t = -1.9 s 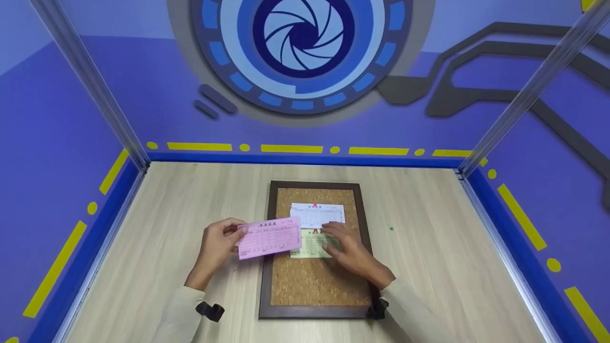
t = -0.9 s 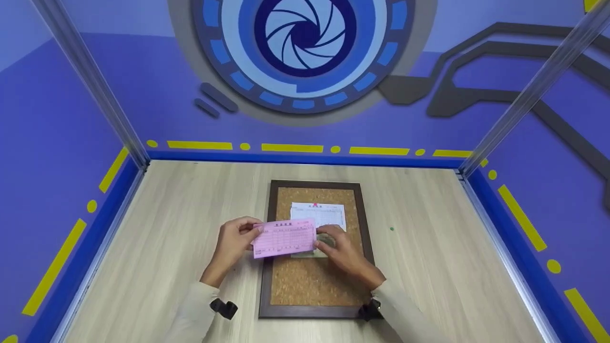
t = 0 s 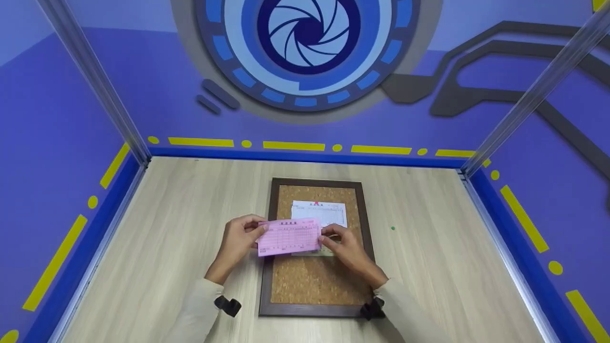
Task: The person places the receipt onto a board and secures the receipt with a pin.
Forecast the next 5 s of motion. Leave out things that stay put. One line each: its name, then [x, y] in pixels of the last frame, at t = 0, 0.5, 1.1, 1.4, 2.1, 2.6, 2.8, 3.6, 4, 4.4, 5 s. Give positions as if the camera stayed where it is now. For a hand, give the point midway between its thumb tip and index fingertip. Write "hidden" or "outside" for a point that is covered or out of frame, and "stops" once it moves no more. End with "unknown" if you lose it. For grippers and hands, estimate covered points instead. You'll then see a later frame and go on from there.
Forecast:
pink receipt: [290, 237] [292, 238] [305, 240] [309, 240] [313, 243] [313, 250] [315, 254] [322, 266] [322, 269] stops
left hand: [273, 229] [273, 230] [280, 232] [281, 232] [288, 234] [288, 239] [289, 242] [296, 255] [297, 256] stops
right hand: [322, 239] [328, 243] [341, 245] [345, 245] [348, 250] [349, 256] [351, 260] [357, 272] [356, 275] [356, 278] [356, 280]

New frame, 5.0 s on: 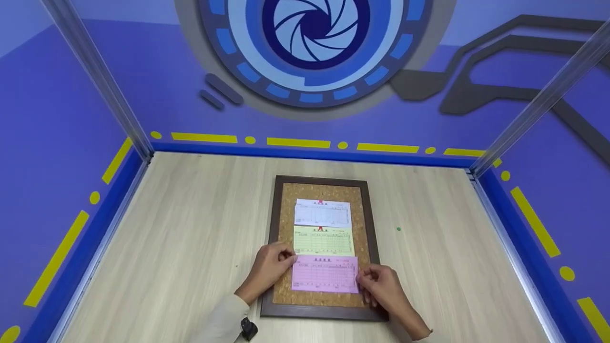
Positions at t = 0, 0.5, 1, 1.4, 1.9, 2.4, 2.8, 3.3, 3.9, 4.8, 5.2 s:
right hand: [360, 282] [360, 283] [360, 283] [359, 282] [359, 282] [359, 283] [361, 282] [380, 264] [402, 247] stops

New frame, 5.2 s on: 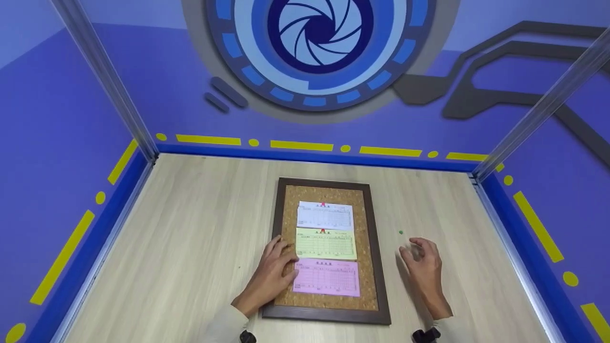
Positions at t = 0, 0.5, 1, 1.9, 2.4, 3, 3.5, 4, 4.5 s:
right hand: [408, 247] [407, 246] [405, 243] [402, 235] stops

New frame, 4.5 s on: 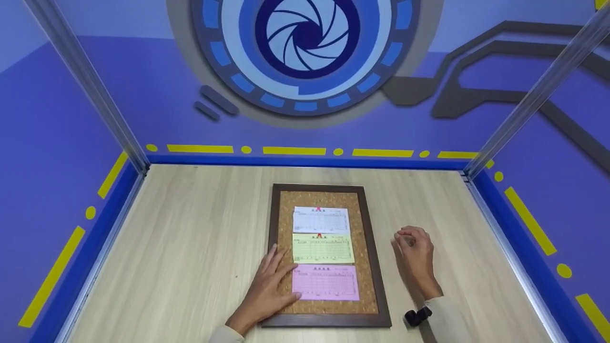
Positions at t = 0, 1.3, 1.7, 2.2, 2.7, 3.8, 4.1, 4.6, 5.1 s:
green push pin: [396, 233] [390, 232] [385, 234] [379, 236] [375, 239] [365, 247] [362, 249] [358, 250] [354, 251]
right hand: [400, 238] [392, 237] [388, 239] [381, 240] [377, 243] [367, 251] [364, 253] [360, 255] [356, 256]

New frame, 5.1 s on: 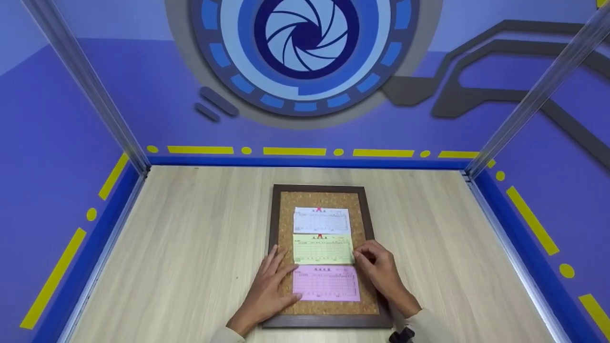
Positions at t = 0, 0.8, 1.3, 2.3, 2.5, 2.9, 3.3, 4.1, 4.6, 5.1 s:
green push pin: [355, 252] [346, 254] [340, 257] [331, 263] [327, 265] stops
right hand: [357, 256] [349, 260] [343, 261] [333, 268] [330, 269] stops

